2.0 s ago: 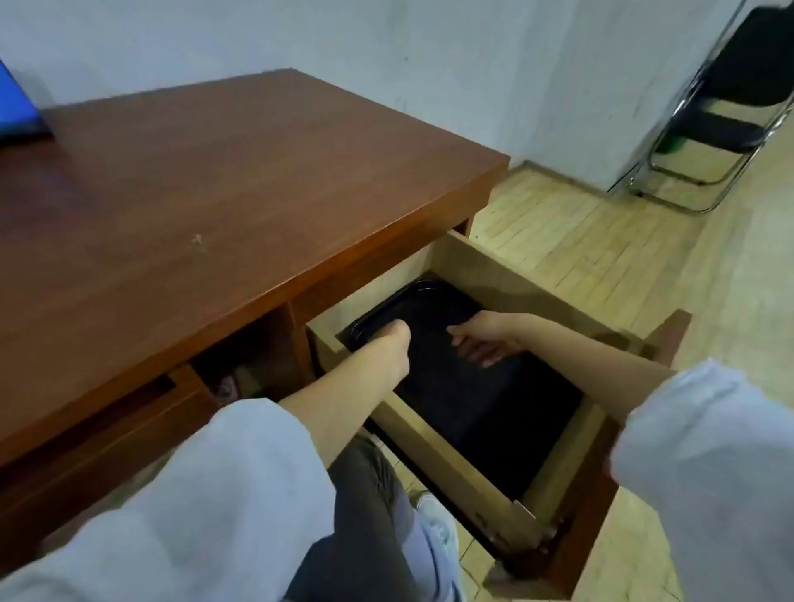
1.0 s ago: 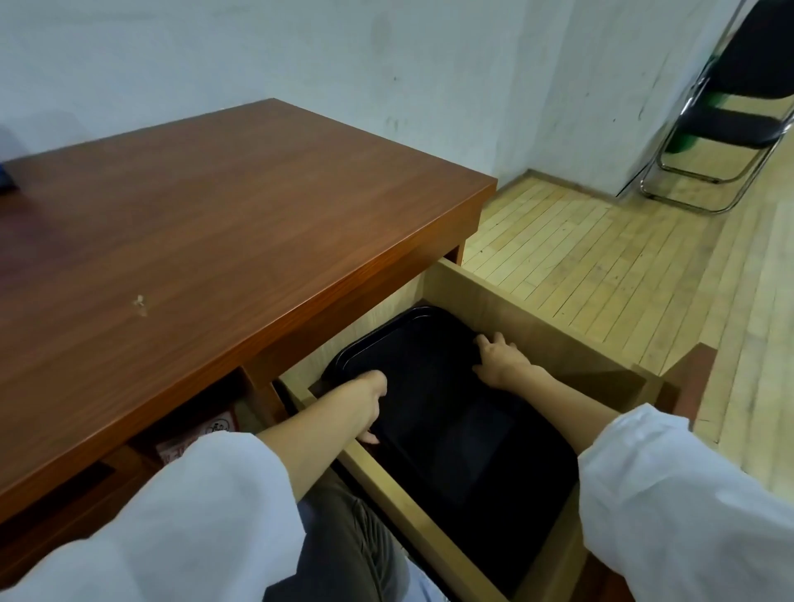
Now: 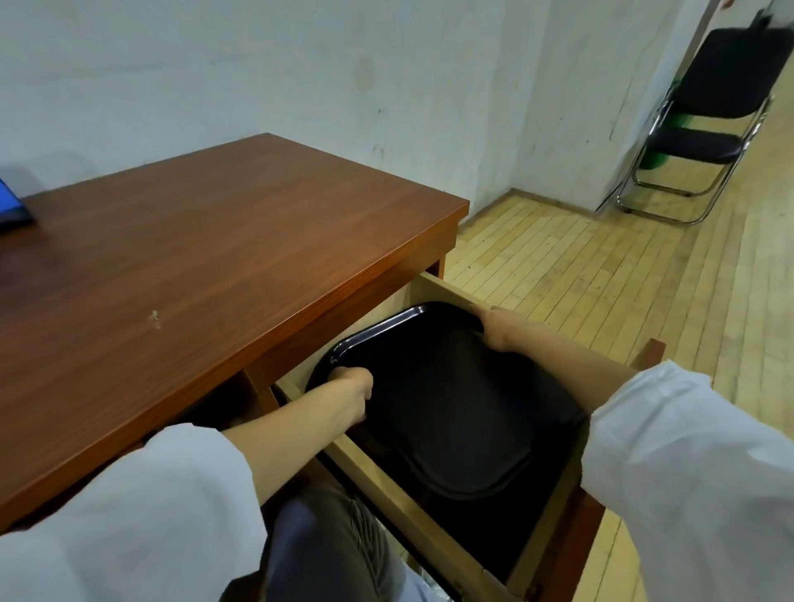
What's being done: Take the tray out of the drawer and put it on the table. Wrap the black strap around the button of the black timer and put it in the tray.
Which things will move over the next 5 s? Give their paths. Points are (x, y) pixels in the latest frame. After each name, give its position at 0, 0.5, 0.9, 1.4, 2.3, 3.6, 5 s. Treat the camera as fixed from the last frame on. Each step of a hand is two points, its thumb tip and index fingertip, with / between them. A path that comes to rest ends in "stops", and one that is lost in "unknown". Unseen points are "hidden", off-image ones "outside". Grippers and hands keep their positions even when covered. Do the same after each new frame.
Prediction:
black plastic tray: (457, 397) (499, 414) (443, 424) outside outside outside outside
left hand: (367, 401)/(359, 390) (375, 384)/(374, 363) (290, 334)/(306, 314) outside outside outside outside
right hand: (476, 332)/(471, 312) (553, 349)/(558, 351) (568, 313)/(563, 308) (116, 278)/(129, 236) (89, 277)/(94, 241) outside outside

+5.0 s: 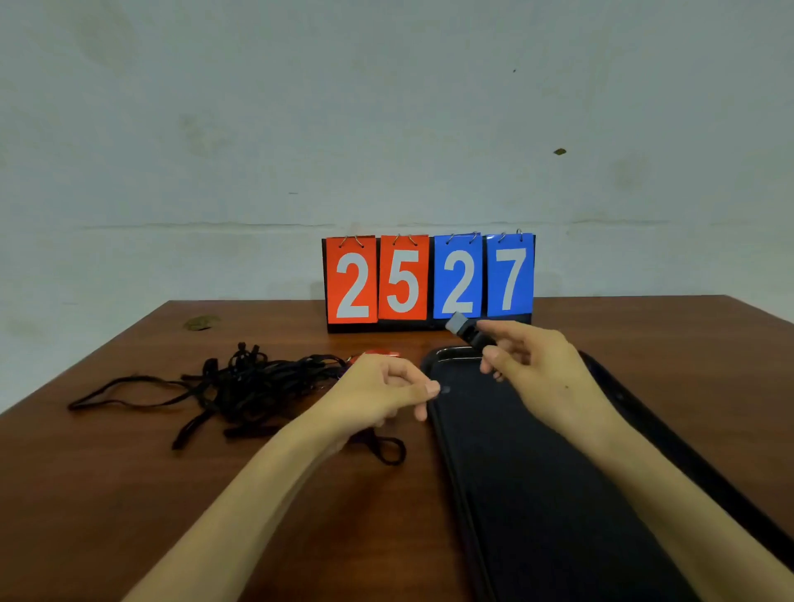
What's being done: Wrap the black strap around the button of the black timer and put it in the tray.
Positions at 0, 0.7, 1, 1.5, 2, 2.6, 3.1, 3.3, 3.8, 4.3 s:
black whistle-like timer with gray tip and strap: (471, 333) (426, 370) (460, 333) (458, 378) (418, 416) (469, 335) (461, 379) (442, 419) (428, 416) (472, 328)
left hand: (442, 382)/(440, 395) (428, 359)/(436, 371) (452, 370)/(456, 390) (452, 373)/(452, 388) (438, 362)/(427, 402) (440, 360)/(453, 383) (453, 376)/(456, 403) (455, 388)/(450, 417) (447, 381)/(434, 416) (450, 374)/(460, 406)
right hand: (485, 347)/(476, 314) (448, 381)/(443, 378) (478, 350)/(476, 346) (475, 377)/(471, 375) (449, 414)/(442, 408) (491, 350)/(490, 345) (477, 378)/(473, 375) (468, 407)/(463, 407) (460, 412)/(452, 408) (494, 345)/(495, 341)

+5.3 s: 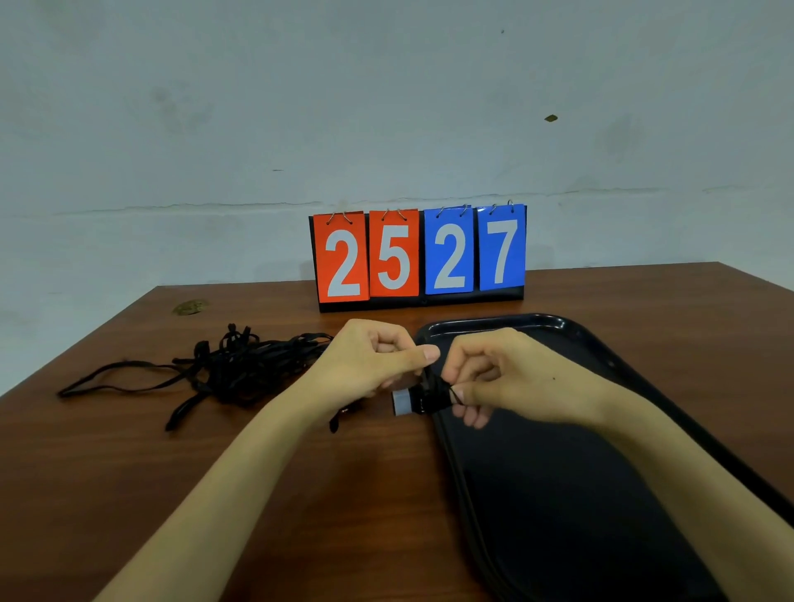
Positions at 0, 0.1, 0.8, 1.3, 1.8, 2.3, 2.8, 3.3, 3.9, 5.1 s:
black whistle-like timer with gray tip and strap: (422, 398) (420, 394) (454, 309) (451, 347) (433, 395) (423, 372) (442, 324) (450, 310) (442, 317) (435, 322)
left hand: (440, 347)/(421, 373) (443, 346)/(421, 375) (433, 328)/(452, 348) (451, 358)/(450, 384) (447, 347)/(426, 385) (443, 333)/(428, 380) (428, 336)/(435, 338) (450, 350)/(438, 314) (425, 323)/(426, 303) (422, 325)/(419, 316)
right hand: (452, 387)/(445, 385) (451, 387)/(442, 383) (476, 325)/(474, 319) (474, 347)/(470, 341) (457, 384)/(453, 384) (450, 376)/(443, 370) (459, 347)/(448, 343) (464, 335)/(451, 332) (456, 339)/(443, 337) (448, 336)/(450, 332)

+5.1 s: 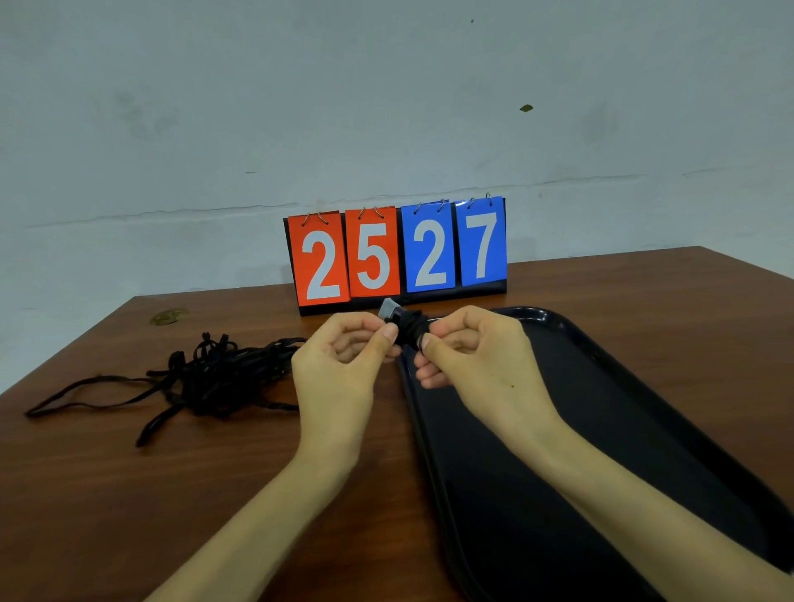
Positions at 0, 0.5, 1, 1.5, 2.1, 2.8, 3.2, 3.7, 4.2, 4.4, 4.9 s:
black whistle-like timer with gray tip and strap: (406, 323) (415, 329) (411, 328) (412, 335) (410, 338) (407, 346) (413, 335) (411, 337) (398, 347) (401, 345) (464, 328)
left hand: (392, 326)/(389, 317) (407, 343)/(407, 321) (400, 343)/(397, 326) (405, 346)/(409, 324) (393, 342)/(397, 324) (398, 350)/(406, 346) (417, 349)/(414, 338) (402, 351)/(405, 337) (391, 370)/(381, 325) (384, 370)/(392, 319) (318, 342)/(326, 324)
right hand: (419, 336)/(421, 332) (422, 338)/(424, 334) (419, 341)/(421, 339) (423, 347)/(421, 344) (424, 349)/(417, 347) (422, 355)/(420, 353) (427, 348)/(427, 343) (422, 351)/(423, 344) (417, 352)/(418, 342) (423, 350)/(422, 340) (475, 331)/(475, 332)

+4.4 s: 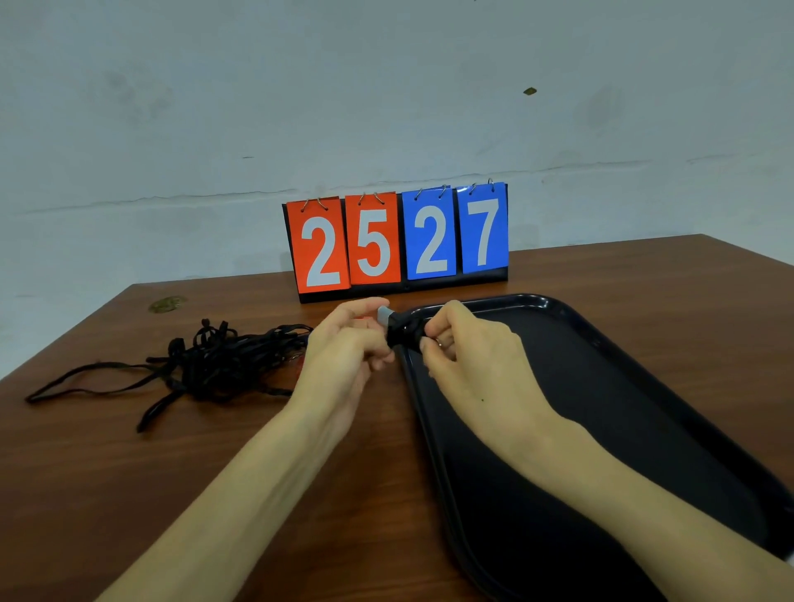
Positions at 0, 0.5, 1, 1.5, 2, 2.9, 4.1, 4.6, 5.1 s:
black whistle-like timer with gray tip and strap: (403, 328) (464, 313) (443, 333) stops
all-black whistle-like timer with strap: hidden (330, 382) (330, 382) (357, 324) (460, 276) (490, 273) (474, 255) (462, 261) (422, 335)
left hand: (385, 355)/(393, 304) (319, 328)/(327, 310) (321, 340)/(322, 341) (366, 331)/(350, 317) (398, 343)/(399, 327) (328, 353)/(334, 317) (331, 325)/(334, 302) (440, 338)/(444, 348) (397, 333)/(401, 330)
right hand: (424, 335)/(424, 325) (476, 317)/(476, 318) (460, 326)/(467, 338) (366, 337)/(369, 349) (470, 265)/(435, 272) (498, 253)/(484, 284) (468, 261)/(460, 266) (461, 276)/(450, 274) (439, 336)/(442, 333)

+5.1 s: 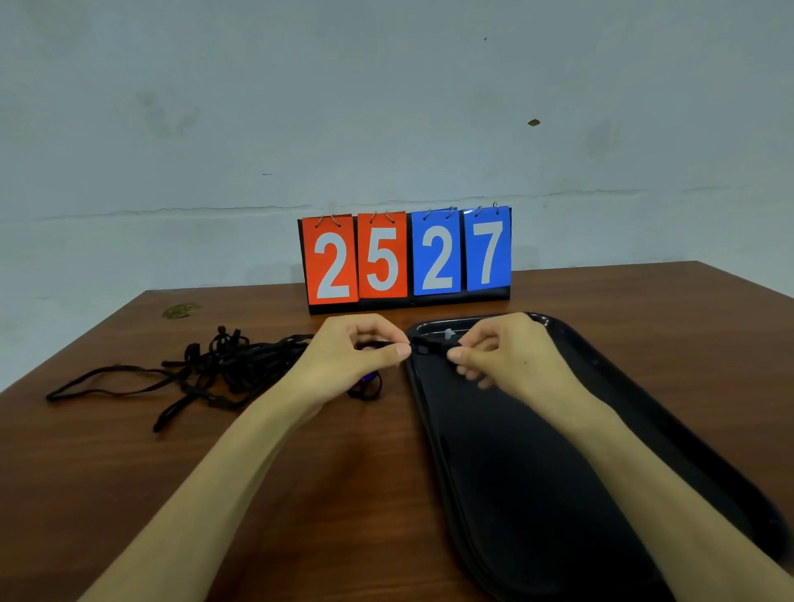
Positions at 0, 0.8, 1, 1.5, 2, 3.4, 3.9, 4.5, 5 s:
all-black whistle-like timer with strap: (431, 348) (413, 321) (423, 319) (431, 350) (395, 367) (402, 399) (412, 330) (444, 312) (438, 358)
left hand: (407, 345)/(411, 342) (417, 328)/(426, 350) (420, 335)/(426, 354) (427, 338)/(428, 352) (411, 335)/(405, 357) (428, 359)/(406, 379) (415, 339)/(417, 379) (431, 349)/(429, 359) (439, 363)/(419, 385)
right hand: (446, 350)/(449, 347) (432, 337)/(431, 334) (440, 331)/(443, 326) (438, 356)/(437, 348) (423, 371)/(420, 364) (425, 393)/(425, 388) (433, 346)/(432, 342) (461, 322)/(463, 321) (452, 353)/(457, 349)

